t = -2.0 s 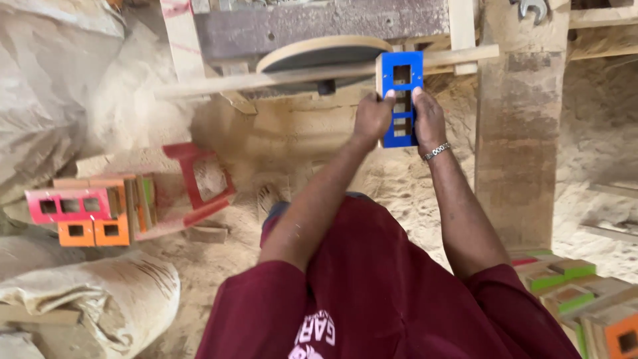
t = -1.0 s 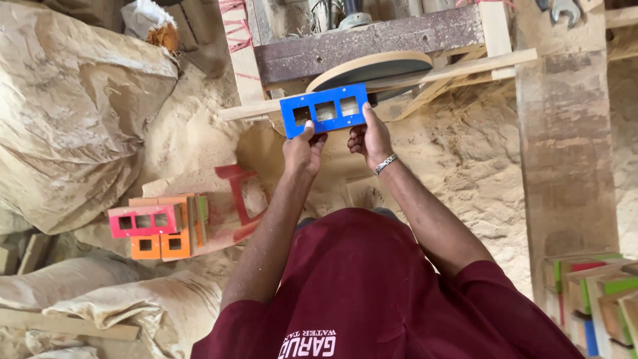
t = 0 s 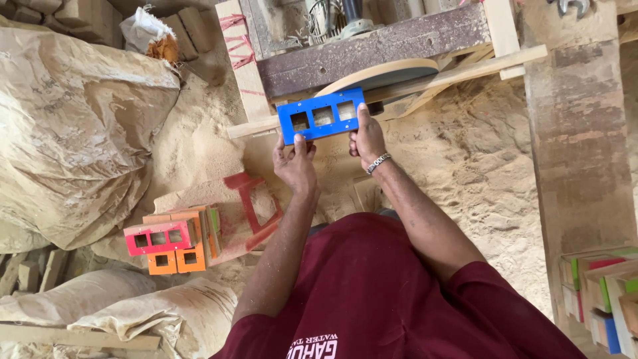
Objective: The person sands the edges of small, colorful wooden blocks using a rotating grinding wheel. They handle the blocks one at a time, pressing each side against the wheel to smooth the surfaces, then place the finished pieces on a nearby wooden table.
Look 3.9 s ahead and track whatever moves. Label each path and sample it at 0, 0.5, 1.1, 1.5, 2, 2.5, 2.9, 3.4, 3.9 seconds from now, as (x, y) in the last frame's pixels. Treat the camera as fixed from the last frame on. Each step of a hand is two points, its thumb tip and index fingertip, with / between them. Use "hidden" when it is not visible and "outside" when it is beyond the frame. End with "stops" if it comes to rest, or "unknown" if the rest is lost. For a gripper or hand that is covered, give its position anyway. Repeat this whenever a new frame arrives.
blue-faced wooden block with three square holes: (322, 116) (349, 110) (382, 102) (407, 97) (444, 85) (493, 168) (460, 205) (368, 117) (364, 103)
left hand: (297, 137)/(285, 133) (327, 132)/(311, 127) (358, 123)/(341, 119) (383, 119)/(367, 113) (419, 112)/(401, 105) (451, 190)/(423, 175) (419, 221)/(388, 202) (344, 136)/(329, 135) (338, 124)/(325, 125)
right hand: (362, 104)/(355, 128) (393, 98)/(384, 121) (427, 89)/(414, 111) (454, 85)/(439, 106) (494, 75)/(476, 97) (579, 184)/(531, 161) (537, 229)/(508, 181) (412, 107)/(398, 128) (406, 90)/(397, 116)

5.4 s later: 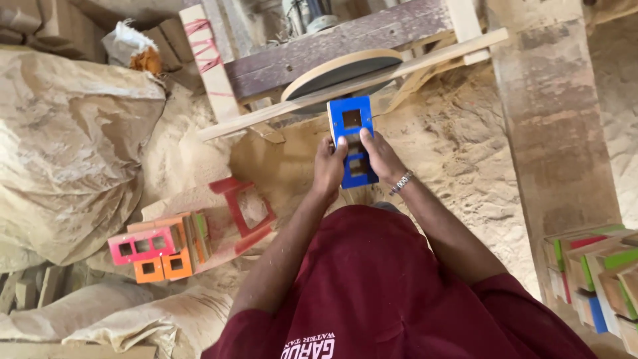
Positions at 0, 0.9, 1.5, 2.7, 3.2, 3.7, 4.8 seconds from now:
blue-faced wooden block with three square holes: (354, 142) (345, 120) (390, 110) (410, 190) (354, 147) (344, 129) (379, 156)
left hand: (342, 140)/(344, 139) (335, 115)/(341, 123) (379, 105)/(381, 113) (409, 227)/(398, 210) (340, 150)/(349, 150) (334, 130)/(340, 130) (374, 181)/(372, 171)
right hand: (364, 130)/(351, 138) (355, 102)/(353, 123) (400, 94)/(391, 109) (421, 207)/(438, 175) (368, 138)/(360, 148) (355, 113)/(350, 133) (380, 175)/(403, 156)

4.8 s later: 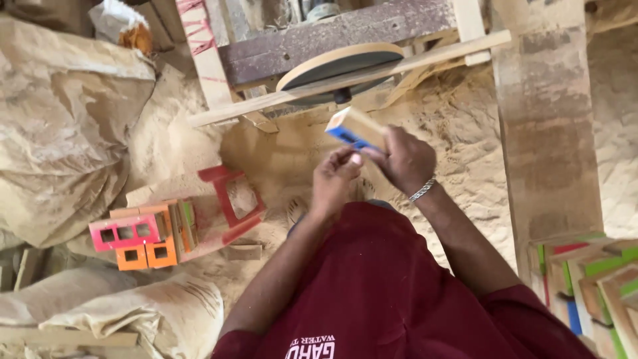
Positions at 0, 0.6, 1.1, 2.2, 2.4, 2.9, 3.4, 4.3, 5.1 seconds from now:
blue-faced wooden block with three square holes: (361, 132) (343, 103) (321, 65) (421, 47) (430, 50) hidden hidden hidden hidden
red-faced wooden block with three square holes: (125, 232) (125, 232) (125, 232) (125, 232) hidden hidden hidden (89, 166) (250, 174)
left hand: (354, 158)/(353, 149) (313, 110)/(320, 119) (303, 77)/(309, 81) (407, 36)/(414, 43) (417, 67)/(425, 64) (379, 160)/(380, 165) (331, 158)/(330, 162) (121, 184)/(93, 175) (272, 208)/(256, 199)
right hand: (360, 151)/(385, 134) (375, 107)/(364, 111) (352, 62)/(345, 67) (456, 42)/(437, 46) (463, 59)/(463, 48) unknown

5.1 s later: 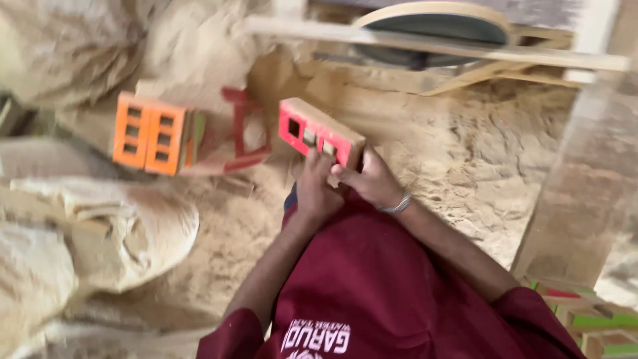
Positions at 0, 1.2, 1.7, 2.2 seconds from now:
red-faced wooden block with three square holes: (319, 135) (379, 60) (378, 54) (443, 51)
left hand: (343, 175)/(334, 162) (348, 73)/(348, 76) (352, 72)/(353, 74) (413, 74)/(413, 79)
right hand: (340, 165)/(343, 142) (421, 67)/(402, 87) (419, 63)/(404, 74) (485, 65)/(458, 87)

